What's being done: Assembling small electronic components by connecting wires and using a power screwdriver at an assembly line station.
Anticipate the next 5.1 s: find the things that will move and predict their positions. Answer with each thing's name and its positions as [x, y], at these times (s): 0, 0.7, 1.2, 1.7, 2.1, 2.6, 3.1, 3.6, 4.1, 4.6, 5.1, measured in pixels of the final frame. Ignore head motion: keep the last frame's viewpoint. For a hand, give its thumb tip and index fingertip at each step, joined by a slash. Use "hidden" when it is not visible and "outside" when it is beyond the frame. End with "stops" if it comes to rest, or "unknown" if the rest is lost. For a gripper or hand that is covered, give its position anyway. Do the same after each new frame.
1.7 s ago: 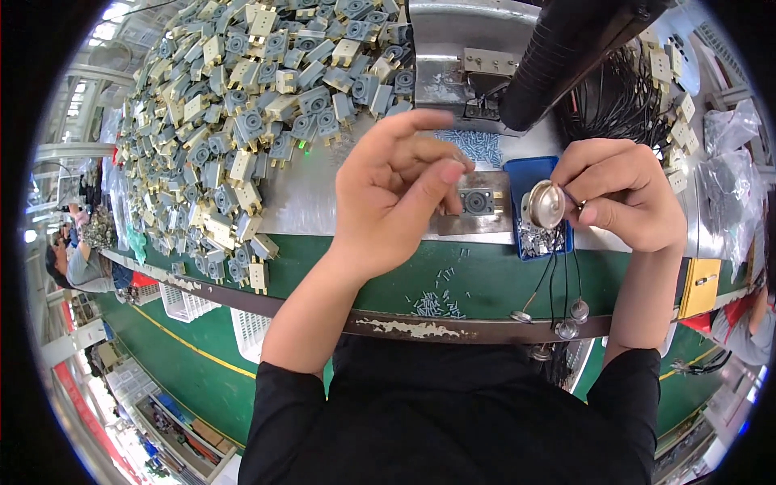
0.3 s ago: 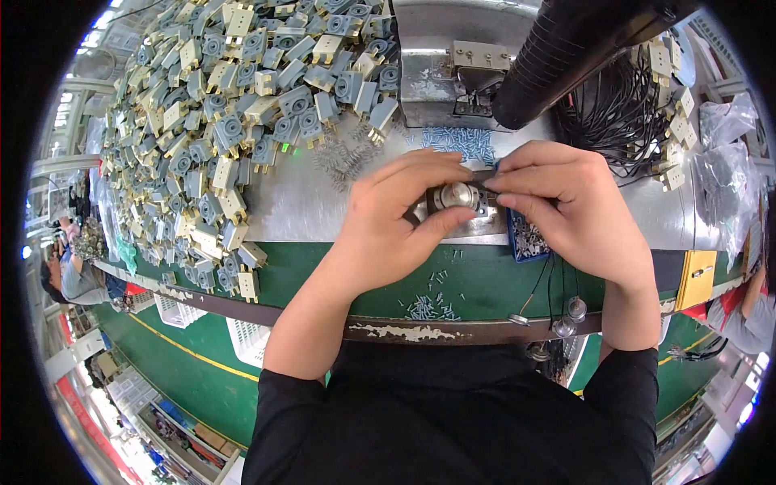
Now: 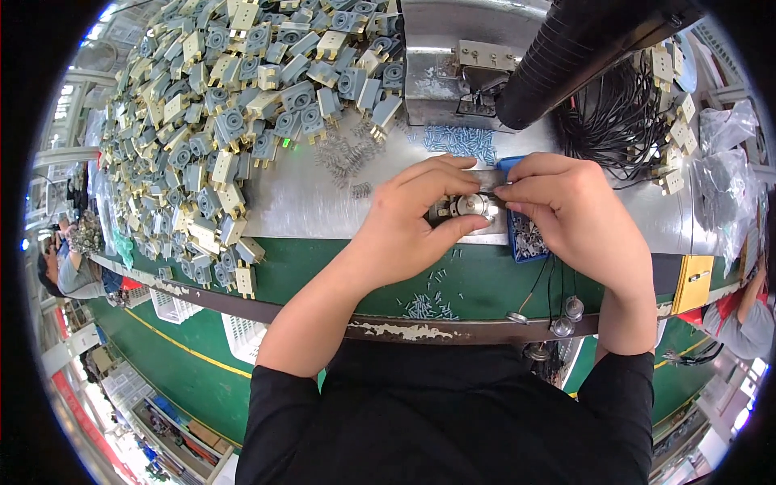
black electric screwdriver: [570, 51] [570, 51] [570, 51] [570, 51] [570, 51] [570, 51] [570, 51] [605, 15] [625, 1] outside outside
right hand: [521, 206]/[506, 193] [526, 201]/[505, 188] [528, 192]/[508, 180] [506, 185]/[500, 176] [499, 183]/[492, 161] [498, 196]/[495, 183] [520, 190]/[533, 187] unknown

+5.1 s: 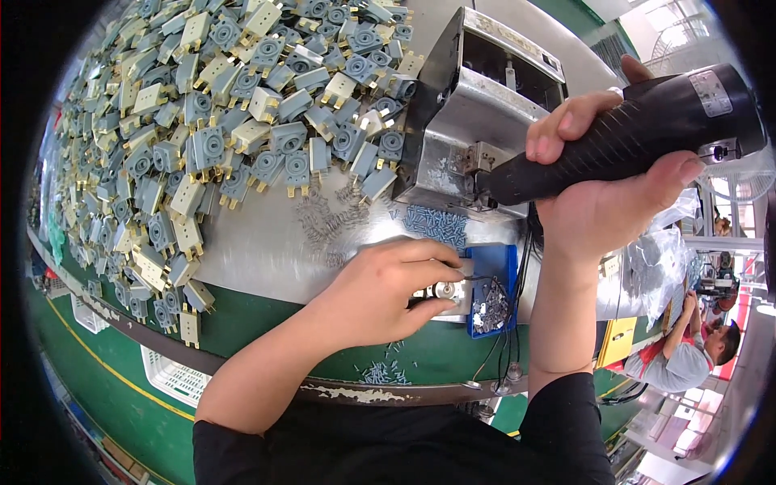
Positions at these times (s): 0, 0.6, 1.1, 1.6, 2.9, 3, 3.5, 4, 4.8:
black electric screwdriver: [628, 136] [643, 153] [627, 138] [625, 241] [592, 304] [596, 305] [637, 160] [620, 126] [631, 199]
right hand: [711, 186]/[604, 52] [738, 216]/[640, 63] [724, 181]/[621, 60] [747, 301]/[624, 123] [635, 406]/[618, 243] [640, 402]/[619, 227] [743, 222]/[648, 83] [714, 147]/[623, 53] [742, 252]/[624, 80]

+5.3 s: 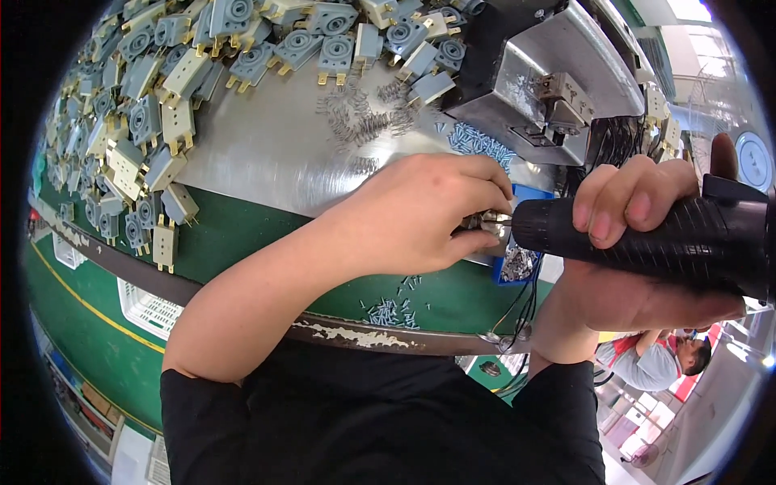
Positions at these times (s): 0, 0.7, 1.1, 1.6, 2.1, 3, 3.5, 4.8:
black electric screwdriver: [655, 236] [673, 240] [682, 242] [672, 242] [656, 237] [620, 264] [613, 266] [690, 151]
round metal capsule with black wire: [489, 222] hidden hidden [489, 224] [488, 224] [490, 221] [488, 220] [478, 242]
grey and cream switch housing: [473, 223] [473, 223] [473, 223] [473, 223] [473, 223] hidden hidden [467, 246]
left hand: [490, 242]/[497, 215] [489, 225]/[500, 212] [491, 225]/[504, 213] [491, 241]/[507, 215] [489, 245]/[502, 215] [474, 235]/[492, 211] [486, 241]/[494, 212] [472, 255]/[488, 236]
right hand: [735, 370]/[720, 114] [747, 299]/[753, 147] [736, 384]/[738, 120] [734, 371]/[724, 120] [728, 354]/[702, 99] [701, 383]/[711, 141] [676, 389]/[706, 179] [673, 223]/[662, 181]

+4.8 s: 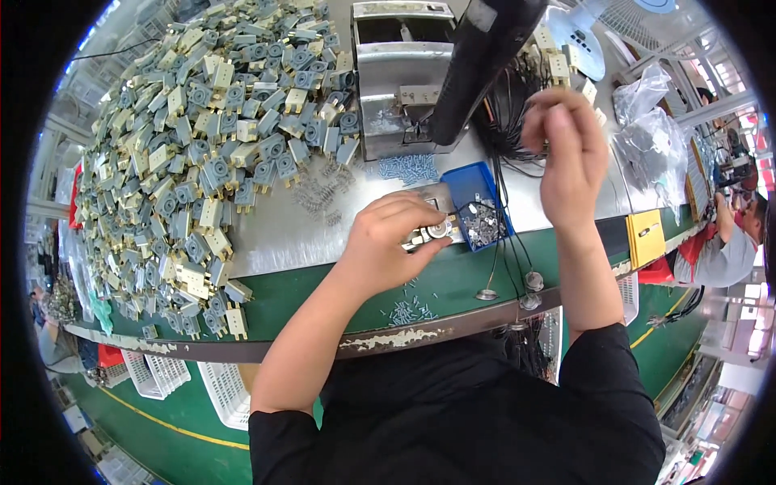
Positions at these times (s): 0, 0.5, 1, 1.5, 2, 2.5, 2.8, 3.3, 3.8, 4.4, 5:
round metal capsule with black wire: [438, 228] [435, 218] [420, 210] hidden hidden hidden hidden hidden hidden hidden hidden
grey and cream switch housing: [427, 234] [419, 225] [410, 217] [588, 97] hidden hidden hidden hidden hidden hidden hidden
round metal capsule with black wire: [533, 281] [533, 281] [533, 281] [533, 281] [533, 281] [501, 100] [397, 205] [410, 232] [419, 223] [434, 221] [454, 244]
left hand: [442, 240]/[439, 219] [438, 233]/[426, 206] [429, 224]/[403, 197] [448, 261]/[431, 235] [427, 242]/[416, 226] [411, 235]/[393, 197] [402, 205]/[397, 185] [407, 217]/[426, 240] [417, 200]/[424, 223] [435, 212]/[448, 202] [456, 255]/[458, 237]
right hand: [550, 107]/[524, 87] [456, 235]/[445, 200] [430, 230]/[427, 193] [587, 93]/[603, 95] [519, 256]/[520, 226] [519, 129]/[481, 117] [443, 209]/[426, 184] [447, 229]/[442, 217] [451, 223]/[445, 206] [456, 213]/[455, 204] [452, 233]/[472, 225]

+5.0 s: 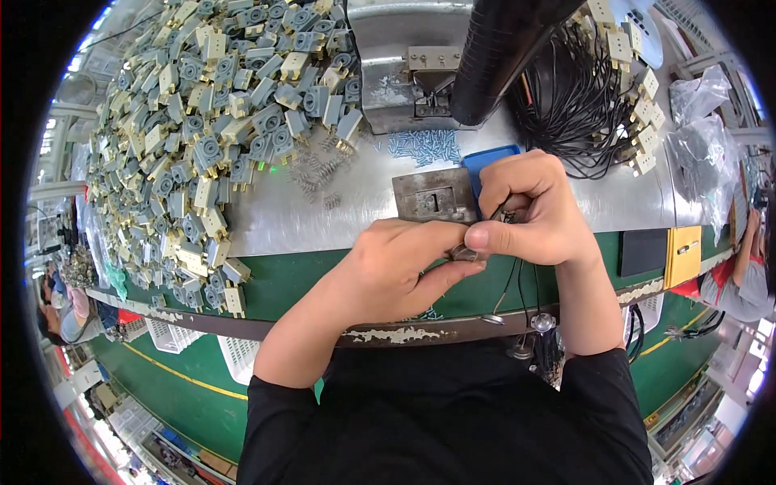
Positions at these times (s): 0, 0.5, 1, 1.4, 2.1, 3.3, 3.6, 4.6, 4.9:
round metal capsule with black wire: [466, 251] [432, 209] [423, 178] [429, 198] [508, 180] [457, 190] [474, 169] [566, 172] [529, 171]
grey and cream switch housing: [348, 125] [348, 125] [348, 125] [348, 125] [359, 126] [336, 173] [376, 207] [431, 201] [432, 201]
left hand: [466, 263]/[471, 243] [423, 214]/[446, 196] [426, 187]/[421, 159] [437, 205]/[449, 185] [371, 140]/[350, 123] [310, 172]/[335, 140] [387, 229]/[357, 160] [436, 219]/[442, 201] [426, 208]/[436, 186]
right hand: [461, 243]/[490, 231] [482, 204]/[448, 185] [480, 210]/[444, 169] [481, 208]/[451, 187] [501, 198]/[500, 176] [491, 206]/[493, 193] [493, 191]/[496, 177] [511, 173]/[502, 168] [521, 187]/[514, 183]

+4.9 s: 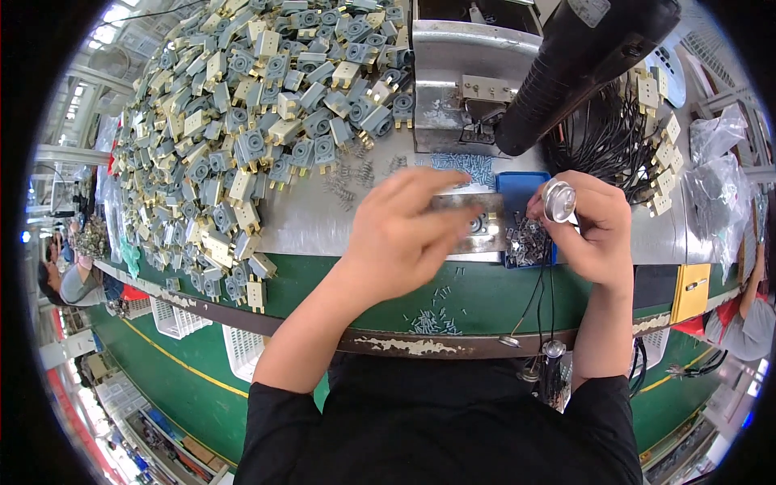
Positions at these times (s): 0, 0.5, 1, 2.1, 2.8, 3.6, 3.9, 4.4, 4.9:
round metal capsule with black wire: [559, 201] [548, 200] [579, 215] [524, 172] [466, 216] [476, 224] stops
left hand: [461, 227]/[473, 208] [457, 179]/[455, 164] [423, 180]/[437, 154] [464, 236]/[473, 219] [469, 231]/[470, 189] [476, 241]/[476, 210] stops
right hand: [550, 215]/[544, 211] [560, 221]/[554, 210] [573, 238]/[566, 230] [543, 204]/[535, 181] [512, 217]/[505, 206] [514, 222]/[507, 214] [517, 223]/[502, 212] [516, 219]/[498, 207] [507, 207]/[501, 195]

